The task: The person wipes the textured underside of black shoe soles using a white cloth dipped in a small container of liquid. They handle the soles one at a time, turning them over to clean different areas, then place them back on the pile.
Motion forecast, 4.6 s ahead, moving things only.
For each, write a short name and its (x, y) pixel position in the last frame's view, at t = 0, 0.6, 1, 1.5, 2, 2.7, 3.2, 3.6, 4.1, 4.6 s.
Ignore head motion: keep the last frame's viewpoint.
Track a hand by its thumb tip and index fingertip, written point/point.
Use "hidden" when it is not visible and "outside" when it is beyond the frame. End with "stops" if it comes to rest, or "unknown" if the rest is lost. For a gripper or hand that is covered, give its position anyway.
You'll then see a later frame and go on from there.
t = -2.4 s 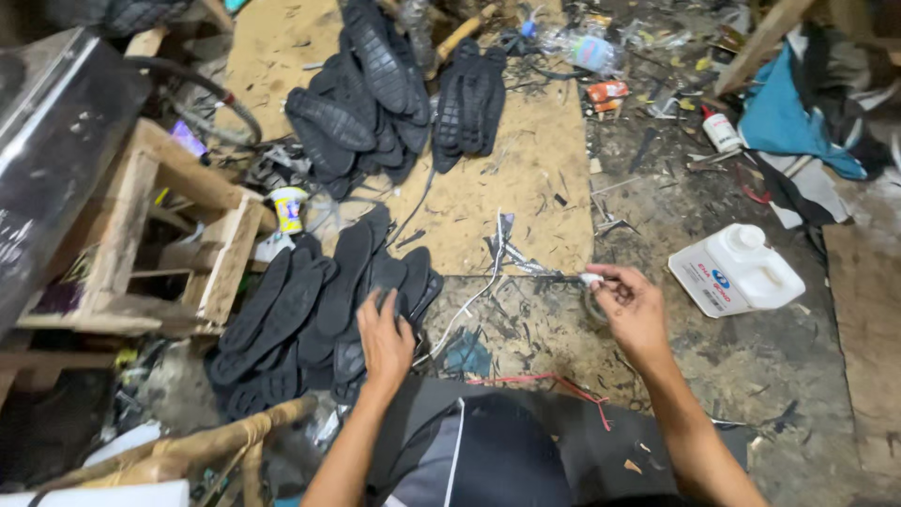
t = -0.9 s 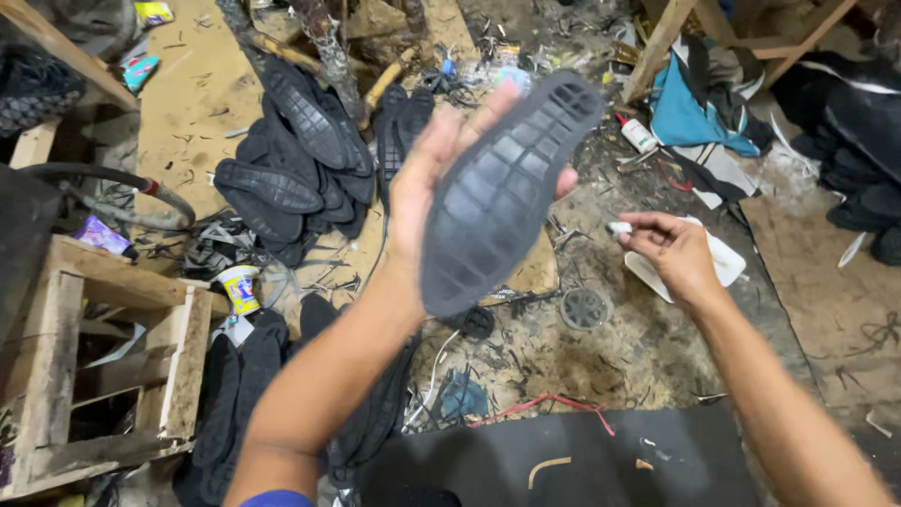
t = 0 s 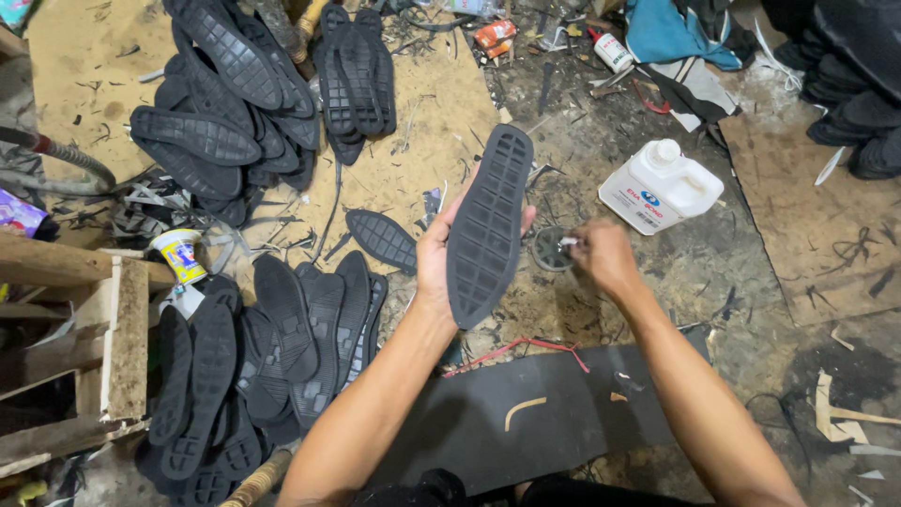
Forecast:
small white cloth wad: (567, 244) (501, 187) (465, 222) (413, 275) (392, 289) (368, 303) (420, 259) (517, 189) (530, 250) (451, 225)
black shoe sole: (489, 225) (491, 236) (476, 226) (434, 209) (411, 208) (399, 208) (410, 215) (403, 215) (394, 249) (433, 275)
left hand: (461, 201)/(486, 161) (469, 206)/(489, 167) (452, 195)/(468, 155) (399, 178)/(417, 148) (373, 179)/(394, 154) (356, 177)/(402, 160) (371, 184)/(427, 167) (358, 187)/(418, 176) (373, 204)/(439, 186) (423, 222)/(454, 185)
right hand: (573, 247)/(567, 230) (510, 194)/(512, 176) (478, 233)/(479, 206) (431, 292)/(422, 265) (410, 301)/(401, 279) (389, 323)/(379, 303) (440, 263)/(432, 244) (526, 204)/(527, 184) (532, 252)/(531, 234) (462, 237)/(467, 213)

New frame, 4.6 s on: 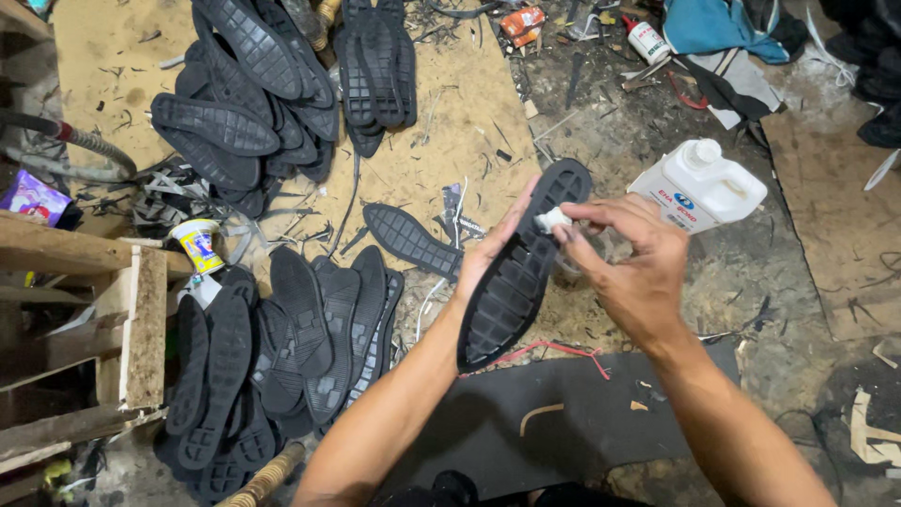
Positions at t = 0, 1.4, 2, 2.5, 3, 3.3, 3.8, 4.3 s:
small white cloth wad: (552, 218) (598, 161) (591, 161) (582, 192) (565, 203) (561, 209) (530, 247) (501, 272)
black shoe sole: (518, 268) (528, 275) (530, 273) (517, 259) (511, 253) (492, 245) (504, 220) (479, 206)
left hand: (514, 215)/(539, 179) (520, 221)/(553, 175) (524, 218)/(558, 177) (507, 204)/(537, 167) (499, 203)/(524, 166) (477, 191)/(512, 183) (467, 202)/(515, 192) (444, 181)/(504, 167)
right hand: (563, 230)/(570, 207) (606, 173)/(617, 153) (604, 177)/(611, 153) (602, 201)/(601, 178) (570, 220)/(573, 201) (572, 225)/(574, 200) (543, 253)/(541, 234) (511, 293)/(510, 275)

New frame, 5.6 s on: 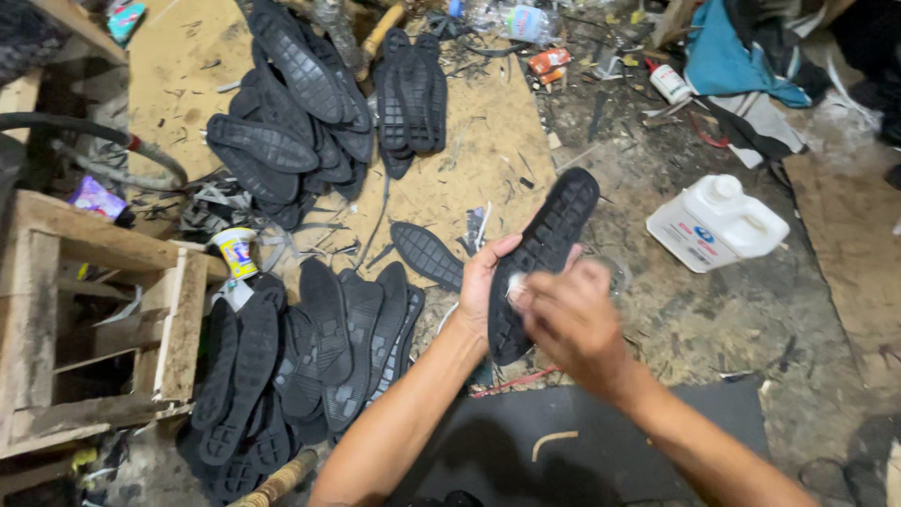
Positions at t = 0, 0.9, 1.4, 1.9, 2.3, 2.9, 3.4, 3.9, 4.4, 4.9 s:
small white cloth wad: (517, 287) (615, 237) (605, 270) (604, 281) (592, 221) (540, 256) (499, 311) (489, 322) (493, 321) (504, 314)
black shoe sole: (538, 262) (405, 85) stops
black shoe sole: (434, 259) (442, 269) (489, 223) (499, 249) (539, 270) (536, 268) (506, 244) (490, 244) stops
left hand: (511, 238)/(566, 239) (438, 284)/(456, 261) (480, 237)/(468, 212) (469, 221)/(505, 207) (522, 249)/(546, 211) (522, 249)/(540, 207) (490, 221)/(502, 185) (470, 206)/(501, 203) (463, 208)/(495, 191) (466, 210)/(503, 195)
right hand: (529, 313)/(529, 300) (614, 248)/(617, 225) (612, 277)/(610, 258) (606, 288)/(605, 272) (603, 231)/(608, 212) (549, 270)/(551, 245) (510, 328)/(510, 305) (504, 341)/(497, 319) (511, 339)/(509, 318) (518, 331)/(512, 313)

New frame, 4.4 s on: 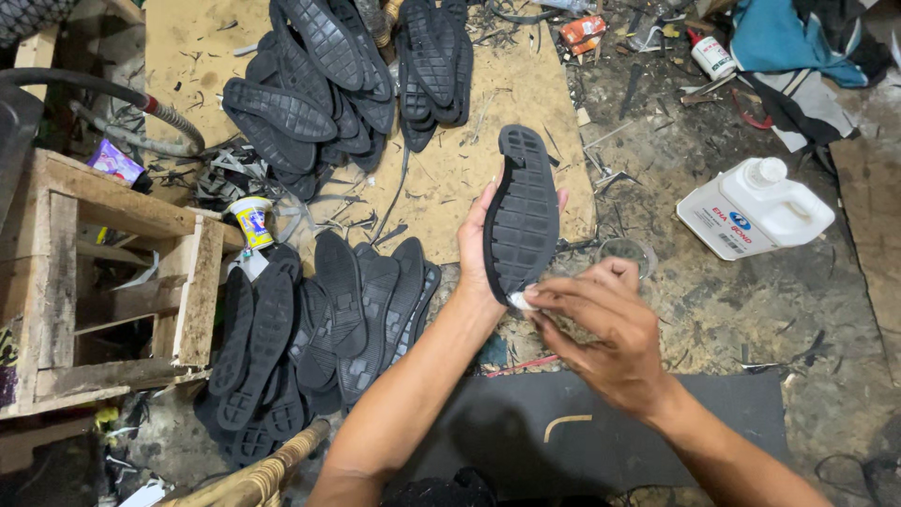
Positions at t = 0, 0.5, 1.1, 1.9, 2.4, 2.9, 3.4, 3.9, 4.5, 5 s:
small white cloth wad: (520, 300) (532, 293) (636, 247) (605, 227) (615, 208) (639, 182) (648, 185) (600, 239) (539, 296) (528, 298)
black shoe sole: (521, 217) (522, 219) (506, 239) (555, 277) (561, 288) (562, 285) (560, 281) (541, 264) (514, 248) (507, 243)
left hand: (489, 183)/(523, 166) (493, 186)/(532, 170) (487, 190)/(528, 175) (558, 237)/(583, 186) (565, 243)/(592, 196) (565, 249)/(595, 197) (560, 241)/(587, 189) (537, 224)/(559, 172) (499, 213)/(526, 159) (492, 206)/(537, 167)
right hand: (537, 319)/(537, 297) (545, 311)/(540, 292) (636, 253)/(637, 232) (618, 238)/(627, 217) (625, 223)/(635, 202) (649, 195)/(659, 179) (660, 203)/(668, 182) (613, 254)/(615, 235) (553, 309)/(554, 292) (531, 325)/(533, 309)

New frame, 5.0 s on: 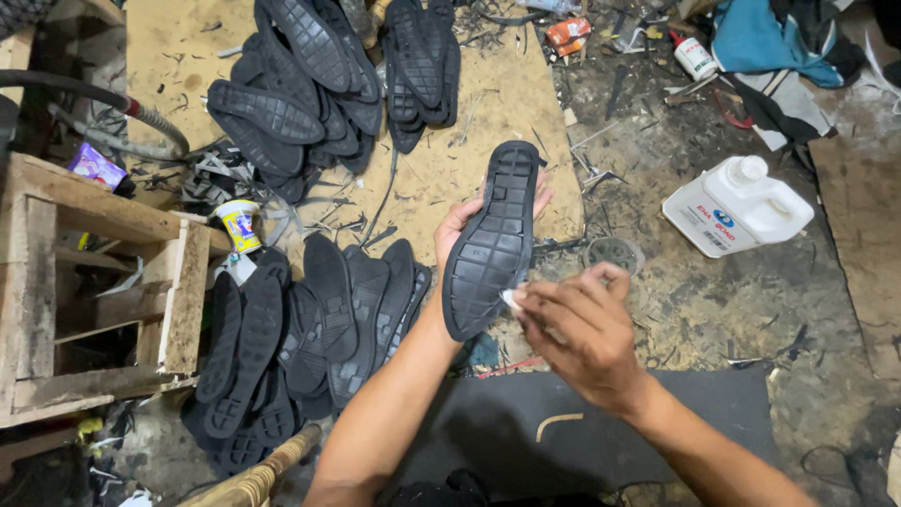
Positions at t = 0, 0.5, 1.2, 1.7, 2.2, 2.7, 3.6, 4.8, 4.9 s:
small white cloth wad: (512, 297) (537, 268) (559, 245) (561, 241) (556, 259) (597, 240) (641, 210) (625, 252) (631, 228)
black shoe sole: (491, 242) (498, 243) (526, 266) (527, 274) (504, 270) (434, 56) stops
black shoe sole: hidden hidden hidden hidden hidden hidden (493, 199) (493, 232) (511, 250)
left hand: (476, 206)/(521, 167) (484, 206)/(519, 162) (519, 233)/(559, 180) (520, 241)/(561, 192) (496, 225)/(530, 221) (381, 76)/(365, 60) (469, 253)/(480, 239) (473, 201)/(506, 192) (491, 213)/(526, 201)
right hand: (516, 324)/(517, 308) (543, 294)/(545, 276) (565, 262)/(571, 244) (574, 251)/(574, 235) (566, 271)/(566, 252) (607, 251)/(610, 226) (649, 219)/(653, 197) (628, 258)/(627, 240) (635, 237)/(638, 219)

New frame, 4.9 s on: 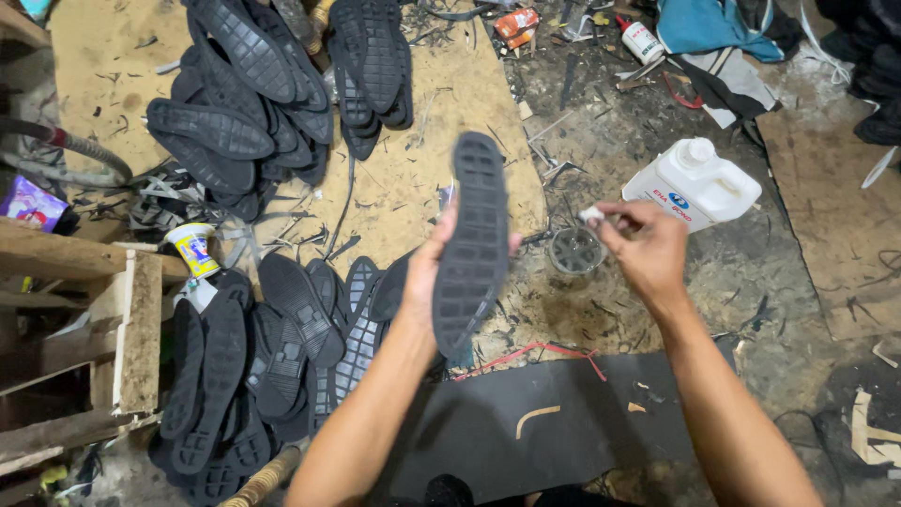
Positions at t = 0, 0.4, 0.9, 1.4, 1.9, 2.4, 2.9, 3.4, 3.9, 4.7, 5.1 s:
small white cloth wad: (591, 214) (529, 230) (516, 250) (565, 190) (551, 221) (587, 171) (581, 174) (592, 184) (543, 240) (579, 214) (584, 249)
black shoe sole: (472, 248) (513, 262) (514, 260) (528, 278) (528, 278) (529, 280) (530, 284) (515, 277) (493, 260) (469, 249) (483, 249)
left hand: (447, 212)/(483, 197) (500, 243)/(517, 198) (496, 246)/(517, 202) (513, 269)/(549, 227) (509, 268)/(543, 228) (507, 275)/(545, 233) (506, 278)/(547, 238) (490, 267)/(531, 219) (471, 249)/(506, 202) (448, 226)/(475, 196) (462, 224)/(490, 197)
right hand: (596, 223)/(598, 205) (538, 242)/(543, 219) (526, 265)/(527, 245) (576, 203)/(582, 181) (569, 231)/(570, 210) (600, 183)/(605, 161) (601, 193)/(602, 168) (611, 206)/(608, 182) (562, 245)/(561, 230) (589, 226)/(590, 206) (585, 255)/(585, 244)

